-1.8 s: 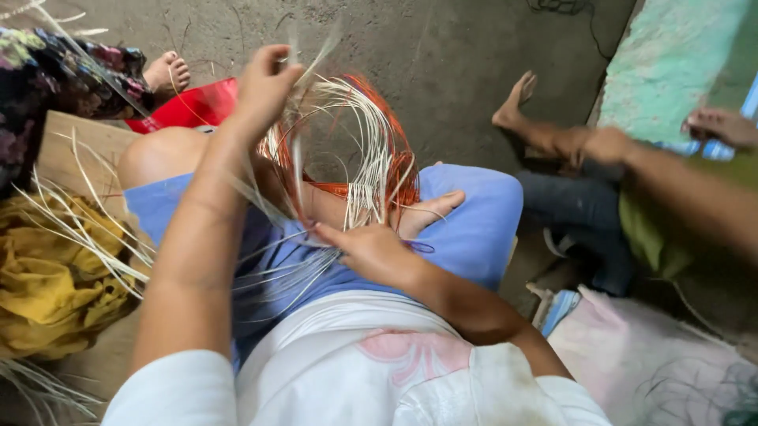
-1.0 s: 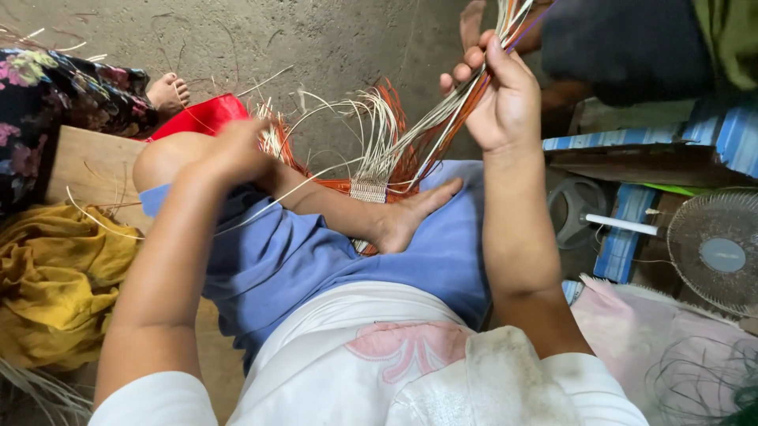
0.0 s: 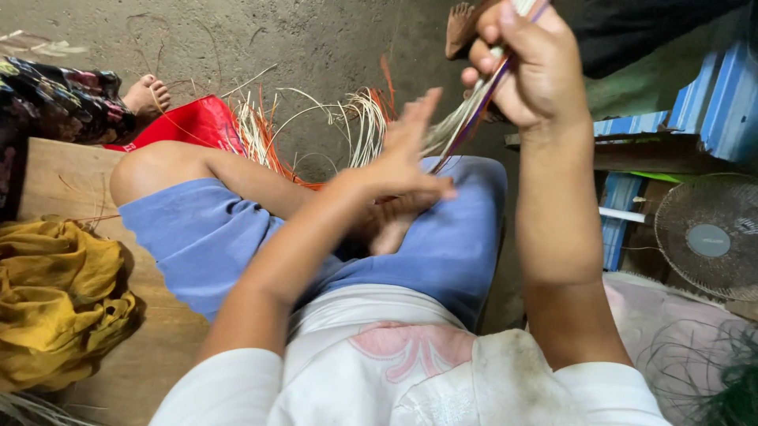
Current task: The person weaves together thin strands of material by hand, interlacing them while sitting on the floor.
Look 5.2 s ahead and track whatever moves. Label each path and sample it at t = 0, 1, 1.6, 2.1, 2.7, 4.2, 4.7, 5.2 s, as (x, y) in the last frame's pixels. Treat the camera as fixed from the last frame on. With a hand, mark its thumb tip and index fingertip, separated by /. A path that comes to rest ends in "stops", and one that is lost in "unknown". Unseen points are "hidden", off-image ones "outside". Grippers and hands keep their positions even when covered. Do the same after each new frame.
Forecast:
cream and orange strand weaving: (409, 154) (373, 190) (362, 199) (359, 199) (362, 201) (367, 202) (367, 204) (378, 206)
left hand: (455, 193)/(438, 95) (412, 205)/(417, 190) (410, 216)/(406, 190) (417, 209)/(403, 186) (414, 218)/(408, 196) (418, 225)/(412, 200) (419, 227)/(413, 200) (405, 170)/(404, 169)
right hand: (504, 4)/(504, 22) (382, 251)/(372, 244) (398, 175)/(393, 174) (393, 180)/(388, 179) (394, 184)/(394, 184) (446, 153)/(440, 147) (407, 189)/(404, 190) (420, 196)/(423, 195)

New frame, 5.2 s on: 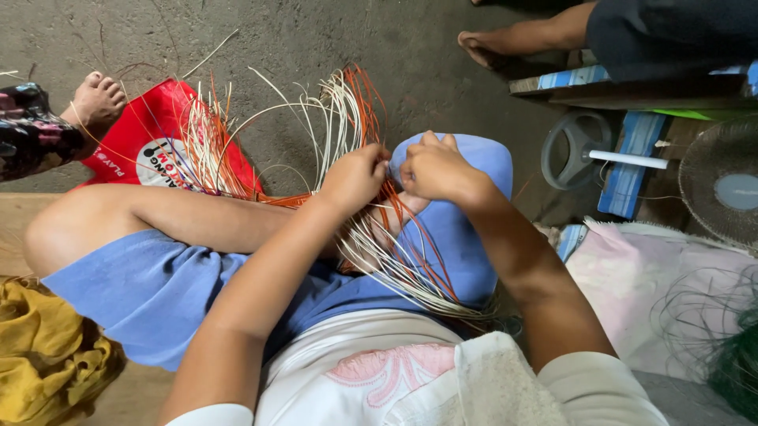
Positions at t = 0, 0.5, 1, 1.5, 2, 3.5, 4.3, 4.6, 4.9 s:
cream and orange strand weaving: (361, 204) (364, 202) (360, 197) (355, 196) (366, 194) (358, 194) (379, 185) (364, 175) (362, 190)
left hand: (387, 162)/(387, 158) (390, 178)/(382, 175) (376, 170)/(371, 170) (377, 169)/(369, 173) (383, 177)/(378, 186) (375, 168)/(370, 174) (411, 149)/(402, 155) (397, 154)/(398, 145) (383, 156)/(373, 154)
right hand: (407, 187)/(411, 185) (481, 160)/(459, 171) (389, 161)/(388, 163) (395, 167)/(397, 171) (530, 81)/(527, 79) (377, 168)/(381, 167) (578, 34)/(569, 38) (359, 196)/(341, 190) (405, 123)/(407, 131)

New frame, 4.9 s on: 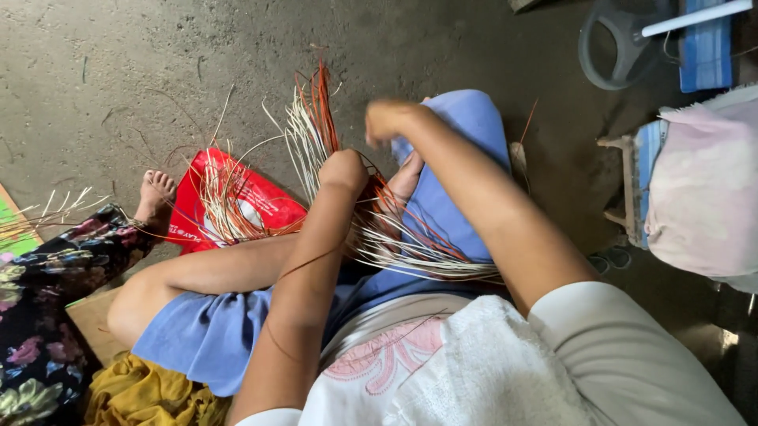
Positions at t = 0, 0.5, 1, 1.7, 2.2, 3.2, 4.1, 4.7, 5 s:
cream and orange strand weaving: (355, 207) (358, 198) (359, 195) (350, 204) (351, 204) (346, 209) (352, 193) (343, 190) (345, 188)
left hand: (361, 168)/(354, 169) (353, 151)/(356, 144) (361, 193)/(360, 196) (311, 222)/(307, 219) (308, 225)/(306, 223) (290, 228)/(287, 224) (124, 265)/(127, 260) (111, 314)/(115, 315) (70, 332)/(74, 330)
right hand: (363, 132)/(369, 138) (396, 105)/(403, 101) (283, 320)/(269, 312) (381, 170)/(379, 165) (380, 168)/(376, 162) (369, 154)/(364, 150) (382, 147)/(368, 139) (377, 163)/(368, 151) (378, 162)/(370, 150)

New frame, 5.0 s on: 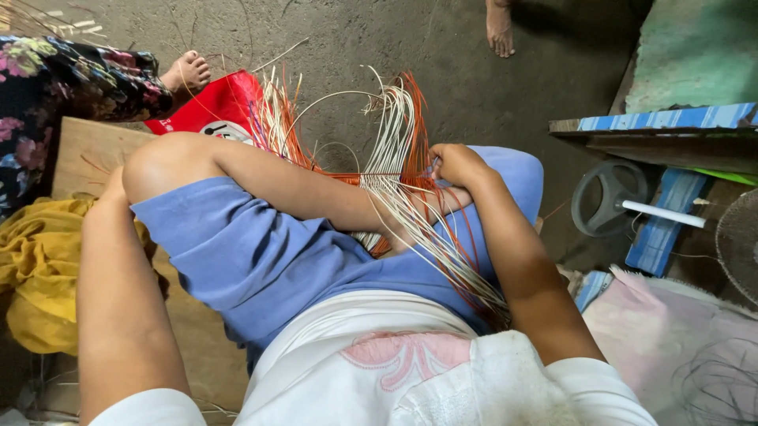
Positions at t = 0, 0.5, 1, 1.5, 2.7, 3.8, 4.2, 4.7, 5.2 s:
cream and orange strand weaving: (393, 182) (391, 204) (391, 193) (392, 199) (395, 194) (395, 197) (391, 200) (390, 199) (400, 194)
left hand: (62, 155)/(62, 156) (207, 144)/(201, 118) (362, 186)/(368, 183) (364, 184)/(370, 187) (362, 184)/(366, 178) (360, 184)/(366, 180) (366, 186)/(367, 177) (368, 188)/(367, 176) (373, 187)/(369, 178)
right hand: (434, 178)/(432, 165) (437, 182)/(439, 163) (369, 207)/(375, 205) (382, 178)/(374, 178) (370, 202)/(374, 198) (382, 173)/(376, 175) (372, 181)/(376, 180) (362, 197)/(364, 193) (378, 206)/(392, 204)

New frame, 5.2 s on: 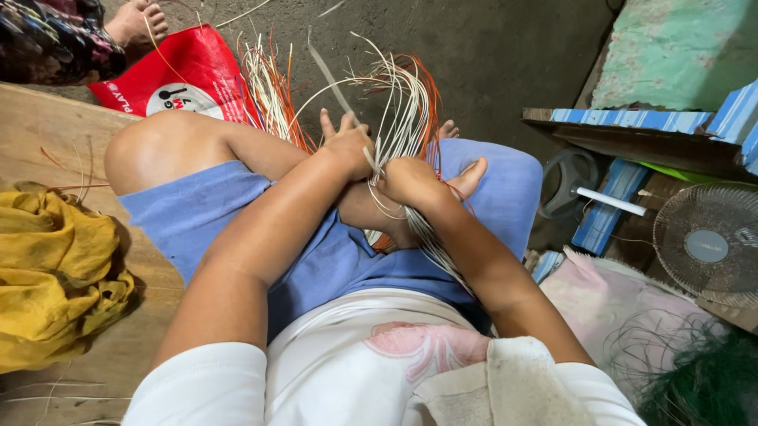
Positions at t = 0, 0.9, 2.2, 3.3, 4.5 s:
right hand: (378, 183)/(391, 181) (375, 169)/(380, 168) (379, 152)/(383, 153) (418, 103)/(418, 108) (392, 153)/(389, 162)

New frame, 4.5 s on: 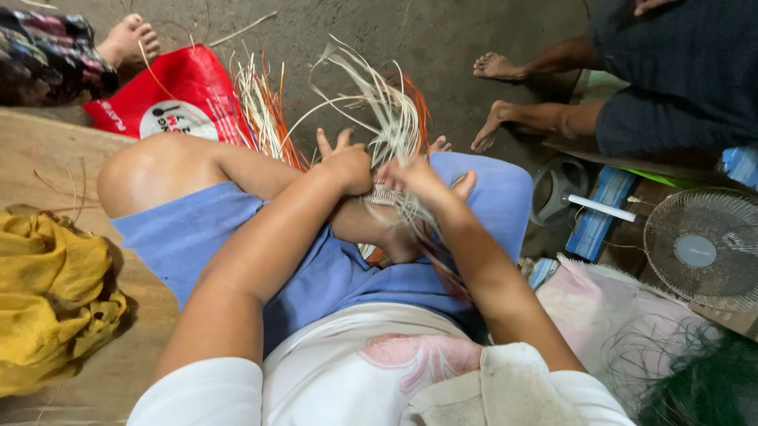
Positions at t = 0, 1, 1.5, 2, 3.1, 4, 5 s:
right hand: (385, 164)/(382, 172) (379, 185)/(391, 192) (402, 127)/(401, 129) (366, 205)/(371, 200) (374, 182)/(387, 182) (379, 182)/(382, 179) (380, 165)/(389, 168)

